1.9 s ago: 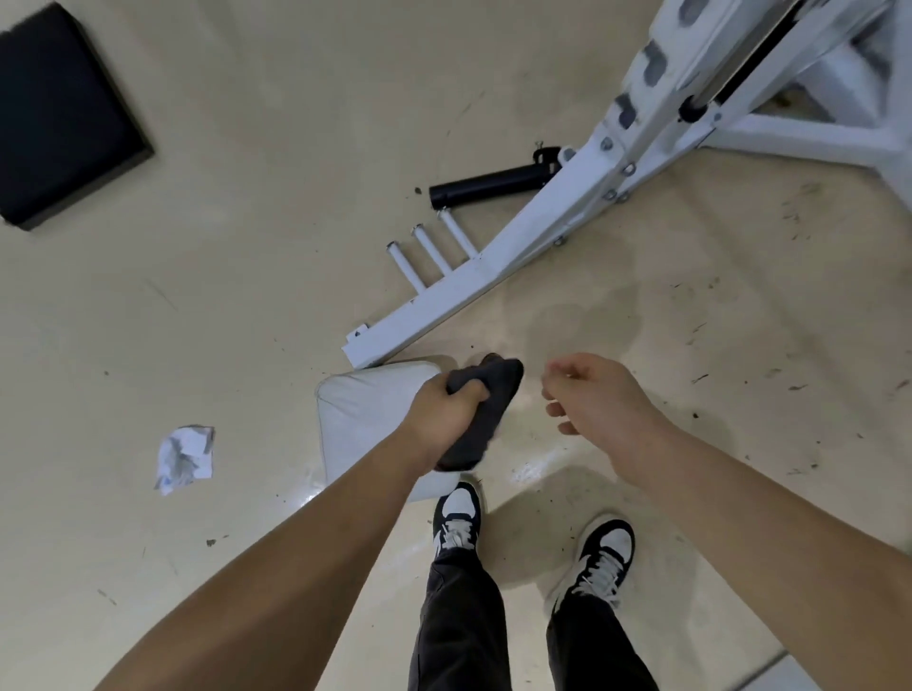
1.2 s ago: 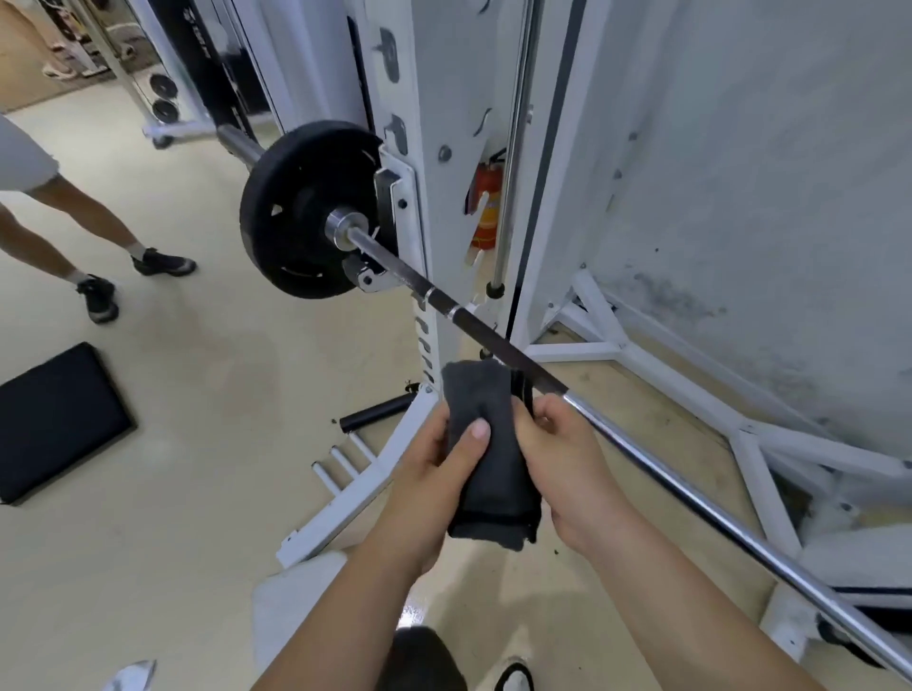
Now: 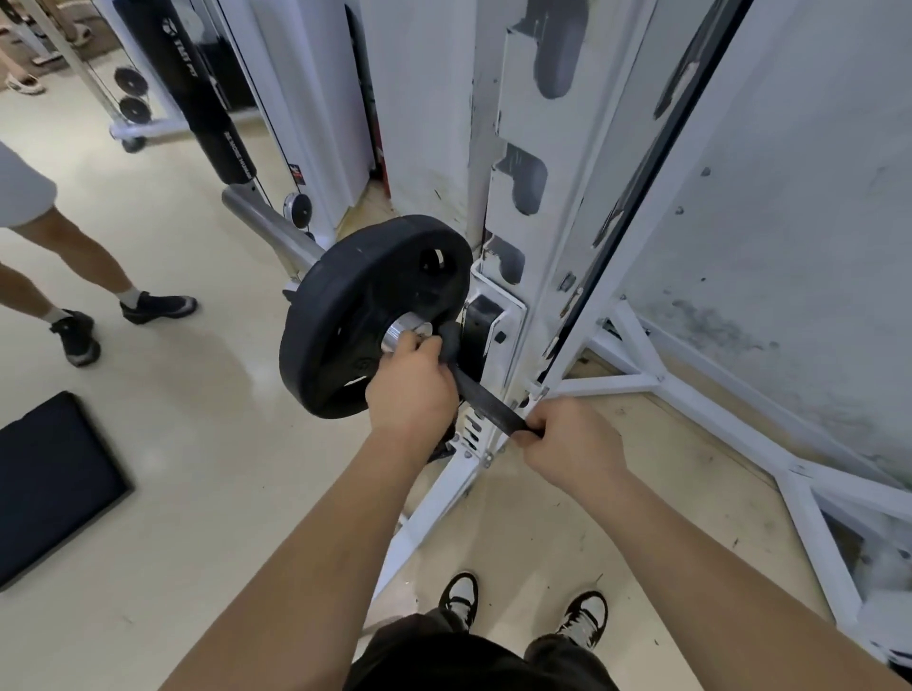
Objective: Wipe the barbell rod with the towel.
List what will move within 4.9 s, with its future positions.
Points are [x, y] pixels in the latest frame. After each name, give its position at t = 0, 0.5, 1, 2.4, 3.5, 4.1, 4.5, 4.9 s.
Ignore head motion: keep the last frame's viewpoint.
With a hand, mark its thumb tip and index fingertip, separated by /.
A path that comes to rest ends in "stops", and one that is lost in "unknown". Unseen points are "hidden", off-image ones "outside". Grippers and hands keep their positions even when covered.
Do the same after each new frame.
dark gray towel: [446, 349] [463, 370] [475, 391] [514, 393] [563, 511] [573, 537] [636, 607] [561, 432]
left hand: [438, 365]/[434, 360] [440, 394]/[448, 391] [449, 422]/[467, 408] [500, 432]/[518, 406] [554, 490]/[566, 477] [549, 501]/[562, 493] [618, 571]/[628, 562] [581, 464]/[579, 452]
right hand: [523, 433]/[534, 445] [523, 433]/[527, 441] [519, 431]/[528, 433] [572, 478]/[581, 487] [597, 488]/[584, 475] [669, 546]/[660, 546] [672, 546]/[656, 536] [728, 591]/[704, 575]

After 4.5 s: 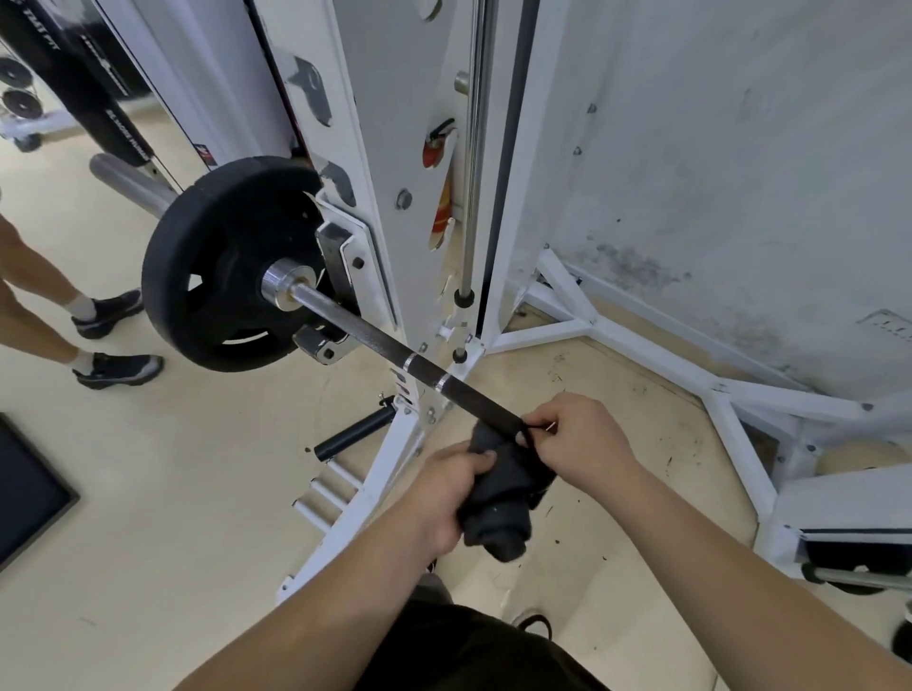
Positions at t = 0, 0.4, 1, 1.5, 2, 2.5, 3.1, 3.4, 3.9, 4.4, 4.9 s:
dark gray towel: [503, 487] [425, 345] [582, 443] [579, 437] [580, 427] [519, 531] [501, 442] [600, 560] [621, 465] [795, 590] [741, 553]
left hand: [485, 459]/[498, 452] [442, 369]/[448, 363] [543, 473]/[574, 450] [534, 458]/[559, 425] [559, 471]/[580, 434] [488, 492]/[495, 491] [496, 455]/[504, 414] [589, 526]/[612, 523] [679, 542]/[666, 504] [756, 646]/[775, 593] [734, 583]/[732, 554]
right hand: [528, 429]/[516, 424] [574, 458]/[559, 450] [641, 494]/[632, 479] [668, 522]/[665, 519] [669, 520]/[663, 519] [623, 480]/[620, 460] [569, 453]/[565, 452] [615, 472]/[611, 464] [792, 627]/[813, 620] [851, 661]/[849, 633] [801, 609]/[799, 568]

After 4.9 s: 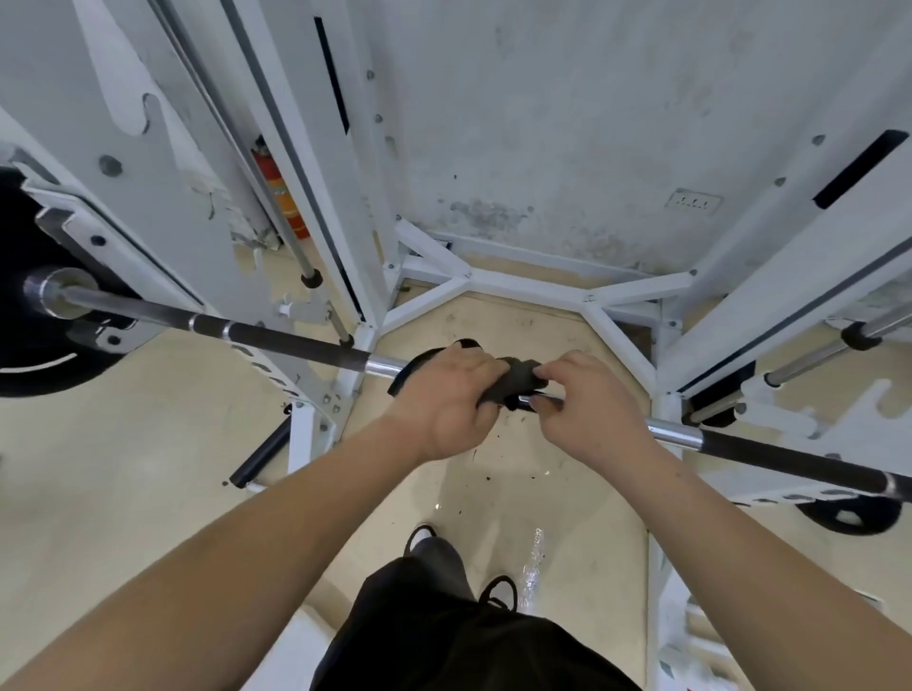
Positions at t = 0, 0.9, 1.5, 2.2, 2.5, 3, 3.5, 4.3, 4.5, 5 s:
dark gray towel: [487, 373] [695, 428] [685, 421] [437, 389] [614, 453] [731, 487] [746, 500] [709, 403] [787, 448] [796, 436]
left hand: [479, 395]/[490, 380] [709, 459]/[665, 423] [670, 455]/[665, 417] [448, 381]/[452, 377] [582, 426]/[596, 427] [673, 444]/[692, 445] [736, 443]/[734, 453] [712, 432]/[698, 424] [749, 463]/[747, 443] [784, 443]/[748, 444]
right hand: [539, 398]/[537, 370] [723, 451]/[716, 443] [732, 447]/[718, 439] [620, 400]/[600, 382] [718, 454]/[696, 421] [776, 455]/[745, 439] [777, 474]/[741, 455] [755, 451]/[749, 447] [818, 486]/[819, 471] outside

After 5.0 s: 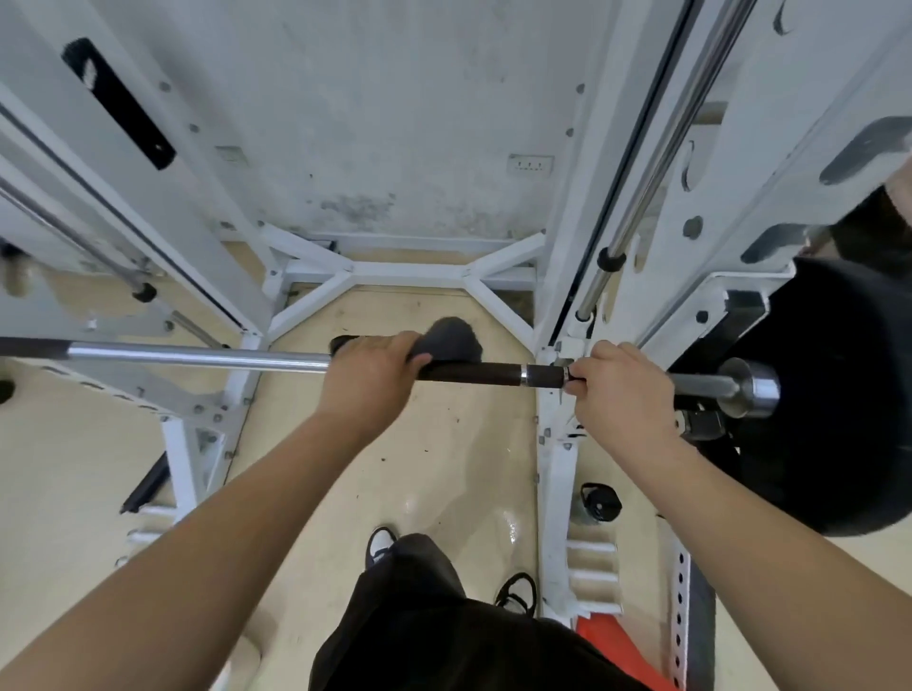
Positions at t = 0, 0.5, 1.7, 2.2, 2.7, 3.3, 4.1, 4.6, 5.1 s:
dark gray towel: [433, 345] [482, 355] [435, 339] [534, 354] [552, 362] [472, 464] [473, 370] [557, 370] [701, 332]
left hand: [413, 352]/[399, 360] [462, 366]/[452, 359] [450, 370]/[442, 379] [565, 365]/[542, 354] [538, 412]/[563, 365] [442, 438]/[447, 438] [501, 398]/[494, 379] [592, 420]/[602, 394] [688, 398]/[690, 365]
right hand: [581, 388]/[583, 395] [577, 376]/[579, 378] [576, 370]/[574, 366] [697, 413]/[698, 409] [689, 417]/[695, 429] [574, 391]/[572, 374] [636, 411]/[628, 392] [693, 422]/[674, 410] [858, 357]/[871, 318]

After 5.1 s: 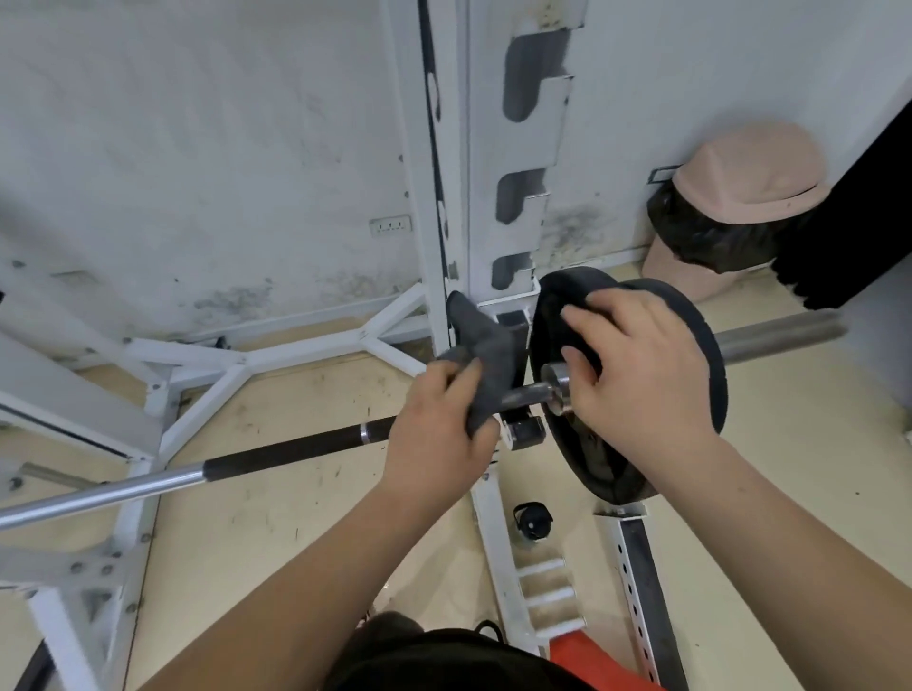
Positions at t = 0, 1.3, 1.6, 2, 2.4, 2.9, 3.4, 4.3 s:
dark gray towel: [477, 358] [458, 382] [520, 384] [508, 389] [491, 396] [449, 388] [464, 390] [425, 404]
left hand: [482, 418]/[479, 388] [451, 408]/[483, 393] [540, 434]/[558, 392] [516, 414]/[559, 371] [468, 397]/[507, 373] [500, 406]/[528, 377] [523, 418]/[543, 398] [442, 419]/[468, 395]
right hand: [583, 349]/[583, 316] [612, 357]/[627, 307] [609, 357]/[624, 307] [613, 357]/[624, 308] [612, 358]/[625, 306] [607, 348]/[617, 296] [606, 352]/[616, 298] [529, 406]/[531, 396]

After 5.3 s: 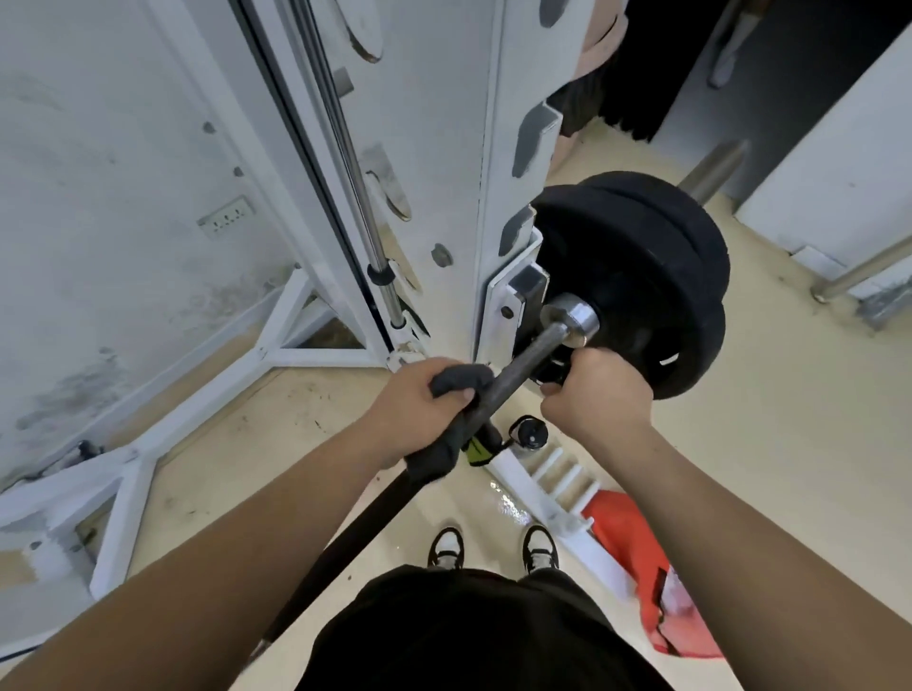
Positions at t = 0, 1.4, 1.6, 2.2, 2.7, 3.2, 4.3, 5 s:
dark gray towel: [453, 420] [494, 383] [464, 422] [528, 543] [526, 435] [498, 465] [533, 483] [494, 401]
left hand: [471, 388]/[484, 376] [491, 387]/[503, 369] [455, 418]/[462, 406] [487, 508]/[485, 495] [508, 440]/[485, 402] [513, 451]/[507, 424] [502, 463]/[496, 448] [498, 433]/[491, 394]
right hand: [551, 382]/[571, 379] [548, 380]/[581, 379] [550, 382]/[585, 385] [551, 382]/[590, 389] [545, 385]/[584, 383] [549, 384]/[585, 382] [558, 394]/[583, 386] [568, 400]/[578, 403]

